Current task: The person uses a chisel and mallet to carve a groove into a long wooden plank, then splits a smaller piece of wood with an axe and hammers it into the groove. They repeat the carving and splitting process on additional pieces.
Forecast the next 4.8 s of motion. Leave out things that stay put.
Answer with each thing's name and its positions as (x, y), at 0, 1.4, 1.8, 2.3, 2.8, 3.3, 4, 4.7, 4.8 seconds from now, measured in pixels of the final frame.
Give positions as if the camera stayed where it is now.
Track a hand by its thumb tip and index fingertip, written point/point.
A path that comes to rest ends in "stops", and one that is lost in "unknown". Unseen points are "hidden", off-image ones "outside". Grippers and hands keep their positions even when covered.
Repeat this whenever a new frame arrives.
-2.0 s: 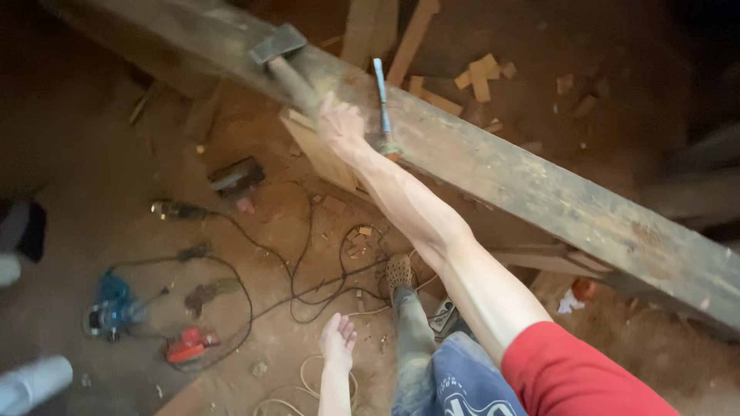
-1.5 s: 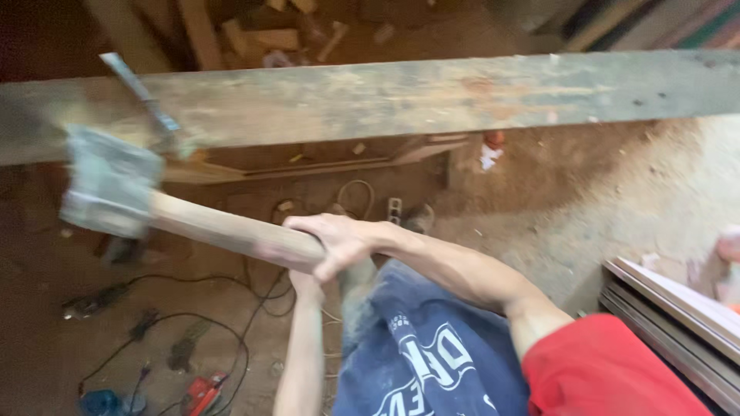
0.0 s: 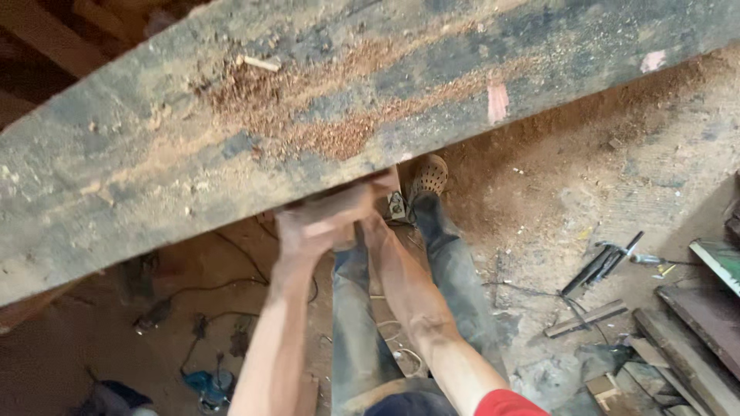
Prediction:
axe with wooden handle: (345, 237) (346, 246) (370, 248) (488, 294) (466, 170) (450, 165) (463, 156) (471, 160) (506, 157)
partly assembled wooden frame: (335, 208) (330, 216) (331, 201) (250, 161) (242, 159) (236, 155) (238, 160) stops
left hand: (310, 195)/(326, 179) (332, 188)/(333, 181) (350, 190)/(335, 163) (382, 161)/(358, 135) (384, 163)/(365, 139) (383, 158)/(363, 135) (383, 163)/(357, 131) (382, 165)/(364, 146) (382, 164)/(362, 148)
right hand: (343, 180)/(339, 179) (336, 178)/(330, 183) (362, 197)/(355, 206) (464, 354)/(466, 307) (426, 239)/(437, 207) (414, 226)/(423, 194) (416, 230)/(435, 188) (420, 241)/(440, 199) (426, 263)/(457, 227)

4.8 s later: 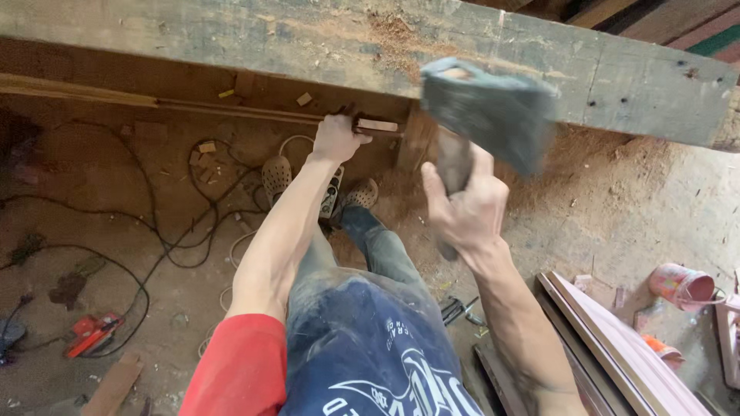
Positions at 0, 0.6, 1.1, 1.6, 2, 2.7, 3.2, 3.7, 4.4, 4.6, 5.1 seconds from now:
axe with wooden handle: (458, 156) (453, 149) (431, 169) (507, 95) (509, 112) (462, 110) stops
partly assembled wooden frame: (220, 109) (223, 108) (228, 107) (229, 108) (243, 119) (292, 115) stops
left hand: (370, 138)/(356, 122) (369, 135)/(363, 110) (368, 132)/(352, 109) (370, 122)/(350, 115) (358, 165)/(341, 142) (206, 220)/(199, 209) (105, 245)/(103, 238) (38, 140)/(38, 128) (27, 0)/(50, 12) outside outside
right hand: (430, 172)/(457, 148) (422, 169)/(444, 149) (424, 192)/(434, 162) (493, 119)/(496, 79) (481, 137)/(493, 97) (215, 199)/(226, 194) (34, 65)/(63, 33) (58, 39)/(75, 22) (31, 31)/(45, 4) outside outside

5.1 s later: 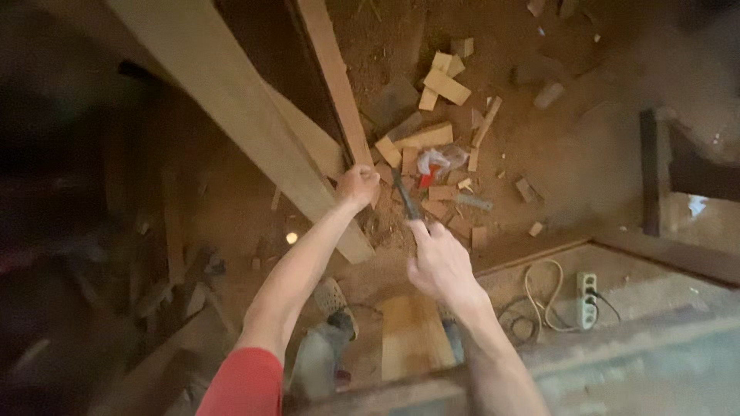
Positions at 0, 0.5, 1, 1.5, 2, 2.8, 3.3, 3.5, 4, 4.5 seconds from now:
chisel with frayed handle: (412, 213) (434, 200) (447, 216) (442, 222) (502, 231) outside outside outside outside outside
long grooved wooden plank: (333, 75) (327, 99) (350, 155) (360, 198) (330, 250) outside outside (380, 410) outside outside
left hand: (377, 173)/(371, 173) (339, 110)/(307, 106) (370, 197)/(352, 193) (385, 168)/(369, 163) (354, 246)/(338, 235) outside outside outside outside outside
right hand: (416, 255)/(415, 221) (433, 253)/(429, 212) (436, 263)/(441, 228) (421, 256)/(433, 226) (454, 247)/(469, 227) outside outside outside outside outside

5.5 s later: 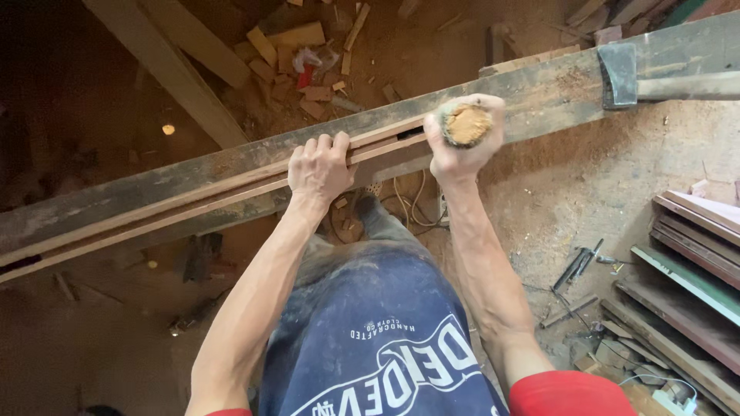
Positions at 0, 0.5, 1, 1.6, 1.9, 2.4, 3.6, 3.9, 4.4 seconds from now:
chisel with frayed handle: (460, 125) (483, 109) (465, 120) (551, 94) (498, 125) (504, 115) (521, 111) (522, 119) (520, 111)
long grooved wooden plank: (237, 188) (246, 192) (247, 194) (245, 202) (237, 175) (267, 147) (250, 168) (254, 174) (263, 161)
left hand: (350, 163)/(340, 143) (351, 165)/(337, 148) (353, 167)/(341, 150) (366, 171)/(345, 151) (267, 136)/(229, 160) (272, 144)/(268, 146) (256, 177)/(240, 160) (255, 183)/(251, 162) (303, 155)/(289, 135)
right hand: (446, 113)/(469, 107) (481, 79)/(492, 82) (474, 92)/(483, 96) (598, 64)/(597, 86) (540, 95)/(539, 111) (552, 79)/(551, 96) (561, 79)/(568, 94) (560, 92)/(573, 98) (539, 92)/(593, 78)

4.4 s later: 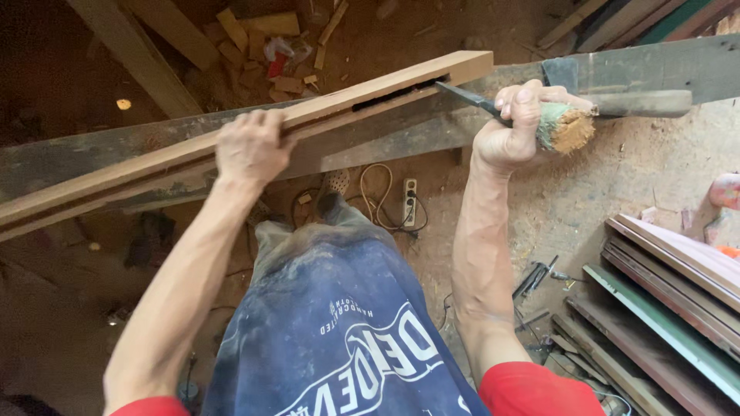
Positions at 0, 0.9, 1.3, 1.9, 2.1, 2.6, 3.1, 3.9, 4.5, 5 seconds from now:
chisel with frayed handle: (509, 113) (480, 86) (452, 102) (440, 103) (500, 100) (506, 132) (482, 159) (206, 257) (213, 248) hidden
long grooved wooden plank: (243, 144) (246, 163) (244, 165) (237, 164) (242, 161) (247, 165) (286, 204) (182, 264) (197, 344) (113, 340)
left hand: (285, 141)/(272, 120) (301, 154)/(291, 138) (300, 149)/(292, 138) (305, 146)/(295, 137) (306, 148)/(295, 135) (305, 165)/(274, 146) (334, 206)/(287, 187) (212, 336)/(196, 349) (220, 373)/(215, 393) (161, 385)/(163, 401)
right hand: (529, 96)/(580, 87) (439, 83)/(450, 90) (447, 81)/(464, 75) (465, 74)/(473, 93) (539, 66)/(541, 89) (577, 108)/(546, 123) (540, 164)/(497, 156) (231, 295)/(211, 256) (214, 256)/(214, 239) (158, 307)/(169, 307)

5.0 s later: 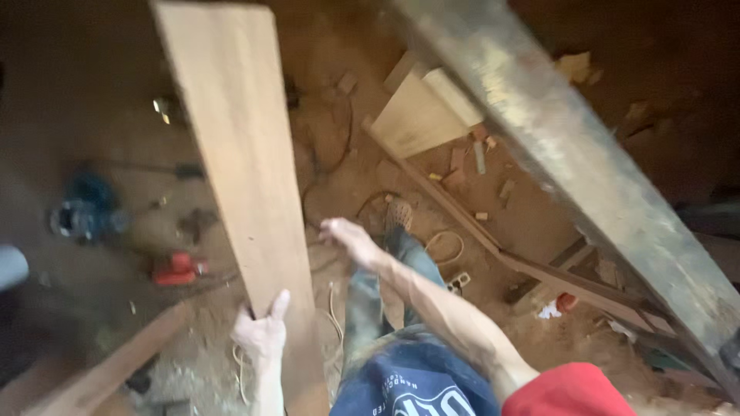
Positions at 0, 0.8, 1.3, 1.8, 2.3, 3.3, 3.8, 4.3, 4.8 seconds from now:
long grooved wooden plank: (260, 214) (514, 158) (581, 119) (539, 137) (483, 157) (525, 198) (527, 191) (525, 205) (535, 196)
partly assembled wooden frame: (451, 208) (451, 208) (451, 208) (451, 208) (451, 208) (451, 208) (451, 208) (479, 202) (475, 198)
left hand: (286, 294)/(263, 303) (467, 138)/(462, 118) (495, 82)/(455, 81) (424, 191)/(404, 178) (445, 158)/(467, 113) (507, 183)/(513, 175) (513, 232)/(505, 225) (410, 137)/(390, 94) (396, 134)/(394, 92)
right hand: (333, 224)/(323, 223) (565, 265)/(590, 239) (656, 220)/(691, 202) (649, 217)/(685, 200) (591, 237)/(622, 224) (559, 243)/(587, 224) (574, 248)/(595, 233) (556, 253)/(583, 240) (566, 247)/(592, 236)

